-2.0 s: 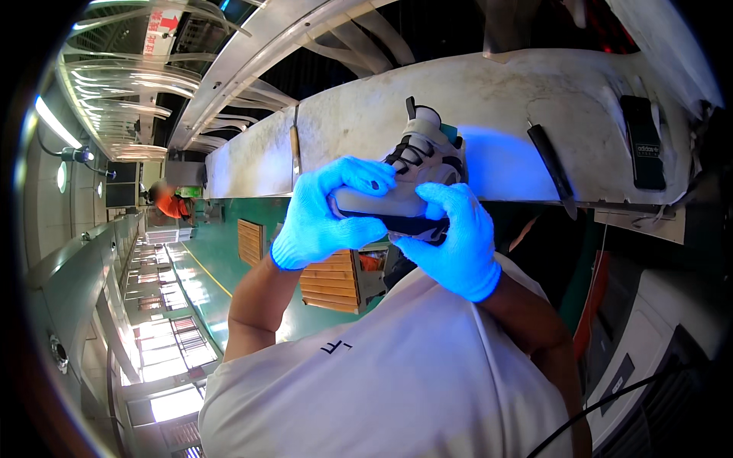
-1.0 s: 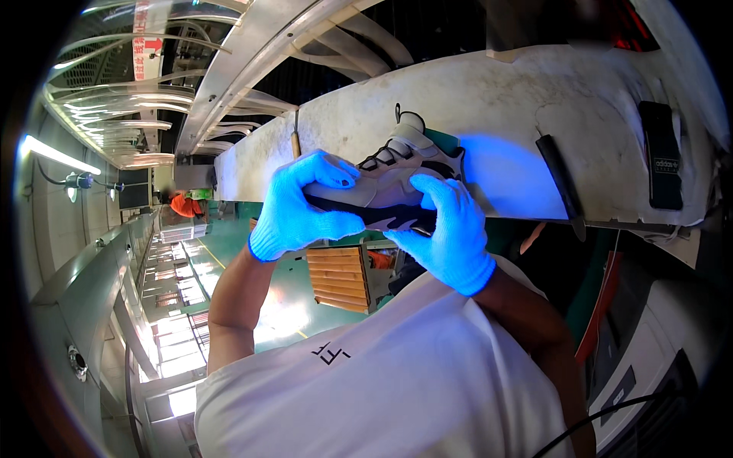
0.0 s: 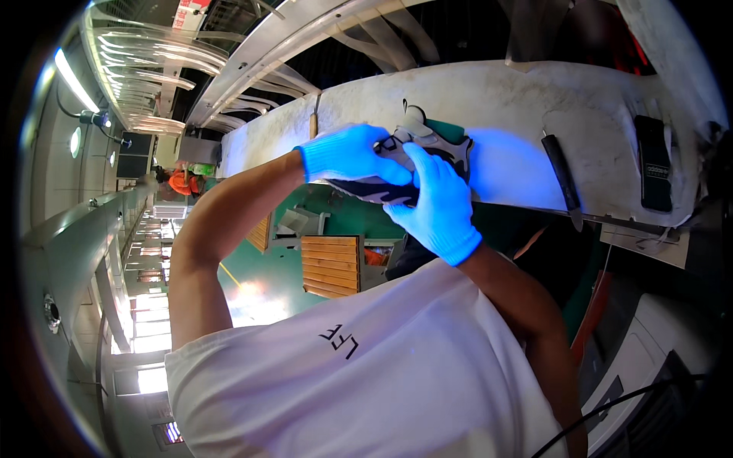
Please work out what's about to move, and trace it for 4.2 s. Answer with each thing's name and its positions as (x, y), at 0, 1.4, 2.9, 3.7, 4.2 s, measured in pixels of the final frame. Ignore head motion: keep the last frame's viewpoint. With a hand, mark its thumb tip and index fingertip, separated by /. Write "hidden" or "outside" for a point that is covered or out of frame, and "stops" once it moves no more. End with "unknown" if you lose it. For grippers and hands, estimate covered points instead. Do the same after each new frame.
white, black and pink sneaker on green last: (407, 163) (407, 178) (456, 175) (412, 212) (436, 203)
left hand: (401, 182)/(386, 151) (381, 219)/(386, 161) (454, 238)/(456, 191) (408, 286)/(392, 247) (408, 315)/(406, 281)
right hand: (390, 205)/(411, 143) (405, 219)/(421, 168) (466, 224)/(502, 178) (389, 268)/(400, 211) (410, 296)/(426, 241)

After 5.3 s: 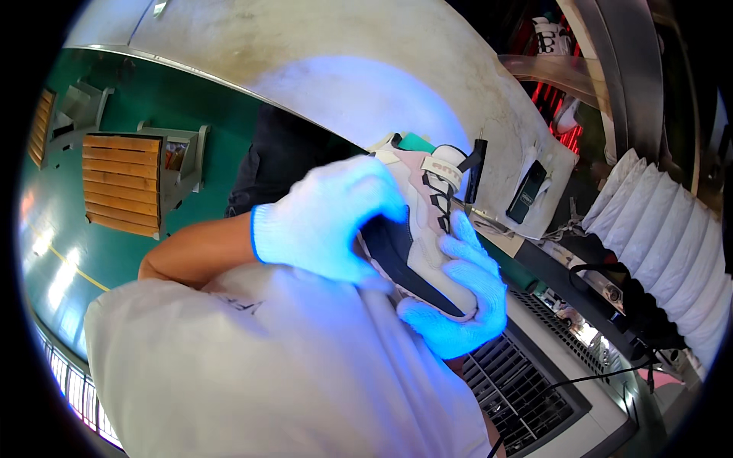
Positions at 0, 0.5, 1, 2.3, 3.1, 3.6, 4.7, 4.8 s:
white, black and pink sneaker on green last: (418, 227) (416, 201) (422, 141) (433, 152) (438, 127) (404, 137) (513, 190) (507, 191)
left hand: (374, 264)/(392, 218) (380, 274)/(389, 257) (423, 230)/(456, 197) (413, 189)/(430, 145) (422, 189)/(441, 156) (366, 80)/(414, 52) (464, 201)/(500, 134) (462, 205)/(504, 139)
right hand: (386, 315)/(426, 273) (389, 308)/(449, 255) (417, 219)/(454, 188) (418, 191)/(454, 184) (403, 210)/(431, 171) (445, 182)/(470, 165) (512, 253)/(568, 167) (490, 263)/(558, 166)

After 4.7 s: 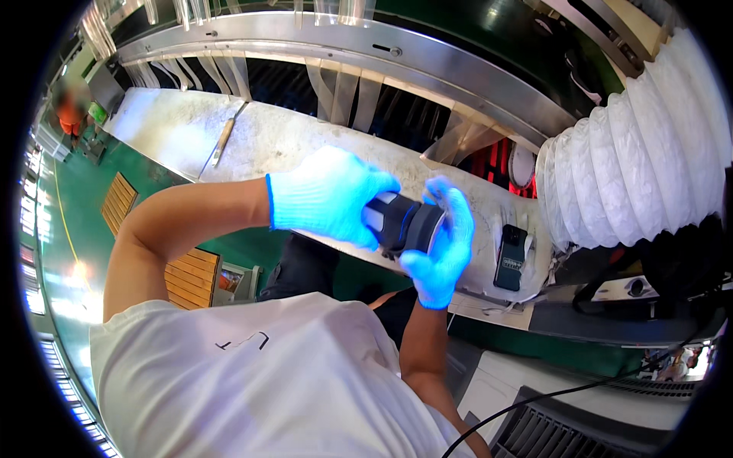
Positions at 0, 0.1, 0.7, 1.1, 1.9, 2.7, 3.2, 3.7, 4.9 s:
white, black and pink sneaker on green last: (401, 223) (398, 226) (402, 215) (420, 211) (445, 237) (379, 248) (326, 206) (326, 211) (321, 200)
black-handled knife: (431, 242) (431, 242) (431, 242) (431, 242) (431, 242) (431, 242) (430, 233) (366, 200) (376, 198)
left hand: (367, 243)/(384, 194) (364, 245)/(385, 194) (365, 232)/(391, 177) (387, 228)/(401, 188) (409, 246)/(425, 211) (360, 261)/(376, 205) (300, 246)/(312, 164) (311, 255)/(334, 179) (304, 242)/(314, 172)
right hand: (406, 265)/(455, 189) (396, 282)/(453, 195) (436, 215)/(418, 191) (422, 248)/(446, 178) (456, 238)/(481, 202) (370, 293)/(421, 232) (417, 231)/(433, 222) (422, 150)/(385, 162) (426, 170)/(394, 174)

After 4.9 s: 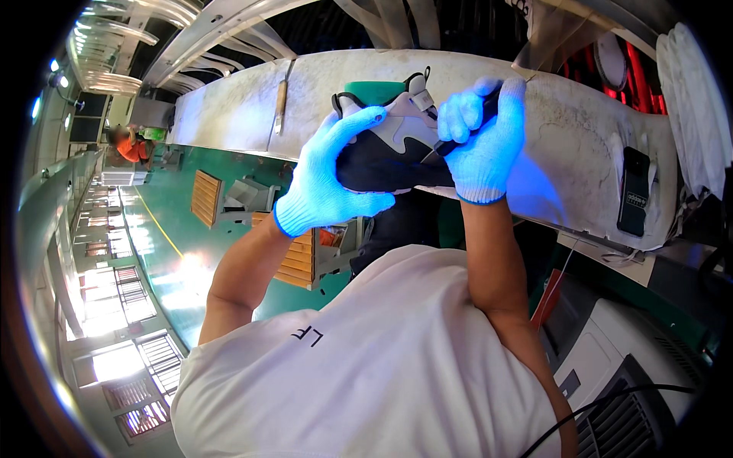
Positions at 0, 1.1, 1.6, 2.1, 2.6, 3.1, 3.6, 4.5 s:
white, black and pink sneaker on green last: (395, 143) (390, 145) (406, 133) (397, 127) (405, 122) (446, 148) (458, 155) (453, 159)
black-handled knife: (464, 128) (461, 143) (526, 128) (499, 132) (476, 99) (539, 139) (532, 161) (506, 135)
left hand: (386, 199)/(378, 112) (385, 180)/(375, 119) (374, 144)/(373, 106) (448, 169)/(453, 134) (436, 174)/(464, 130) (386, 167)/(388, 127) (433, 186)/(438, 118) (451, 196)/(451, 128)
right hand: (521, 81)/(481, 92) (503, 87)/(479, 106) (516, 81)/(517, 100) (510, 88)/(509, 116) (450, 70)/(461, 83) (502, 110)/(507, 120) (497, 129)/(510, 146) (555, 97)/(521, 103)

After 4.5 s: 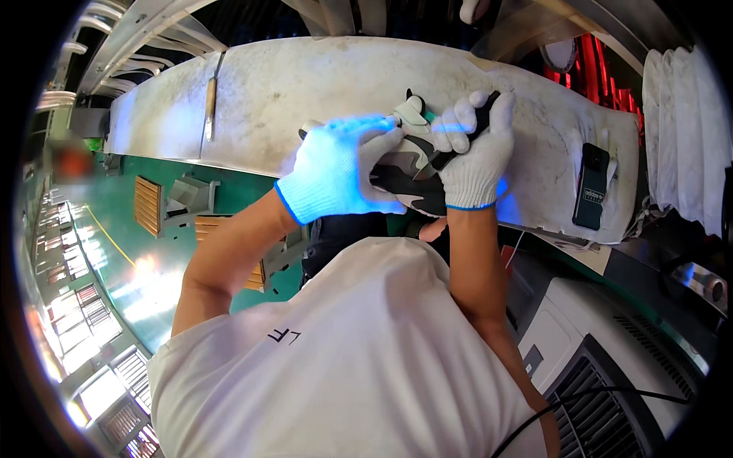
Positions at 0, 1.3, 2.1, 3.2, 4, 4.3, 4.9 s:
white, black and pink sneaker on green last: (399, 163) (399, 156) (388, 168) (393, 153) (389, 175) (381, 205) (381, 224)
black-handled knife: (458, 137) (462, 145) (467, 143) (468, 173) (461, 189) (471, 182) (434, 176)
left hand: (398, 202)/(396, 128) (411, 210)/(401, 150) (403, 207)/(356, 112) (396, 190)/(373, 123) (399, 215)/(363, 131) (386, 228)/(365, 178) (363, 235)/(365, 214)
right hand: (517, 96)/(478, 103) (493, 92)/(480, 114) (420, 147)/(436, 110) (493, 116)/(483, 140) (476, 136)/(460, 149) (484, 136)/(467, 142) (399, 146)/(400, 156)

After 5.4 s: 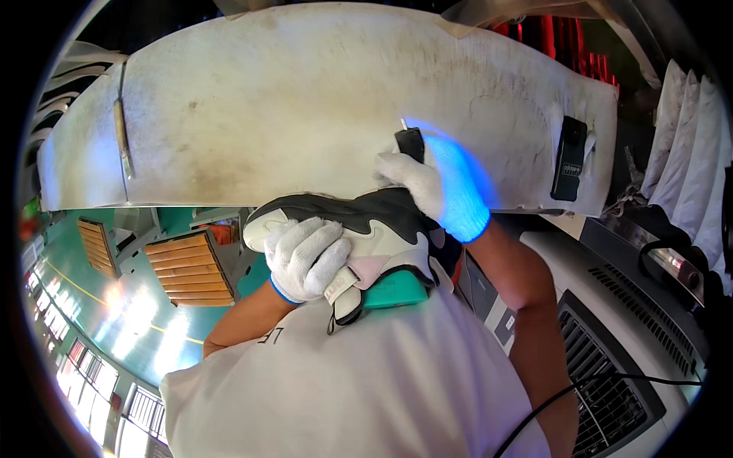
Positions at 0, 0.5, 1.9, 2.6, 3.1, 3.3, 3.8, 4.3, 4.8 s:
white, black and pink sneaker on green last: (355, 243) (332, 221) (355, 100) (383, 179) hidden hidden hidden hidden hidden
black-handled knife: (419, 172) (328, 139) (442, 148) (471, 163) (496, 177) stops
left hand: (346, 254)/(346, 242) (348, 249)/(324, 222) (337, 164)/(302, 84) (337, 212)/(283, 134) (279, 134)/(263, 115) (297, 133)/(281, 115) (286, 132)/(267, 117) outside (307, 46)/(311, 47)
right hand: (379, 158)/(390, 176) (282, 154)/(304, 154) (415, 159)/(430, 136) (453, 171)/(422, 131) unknown

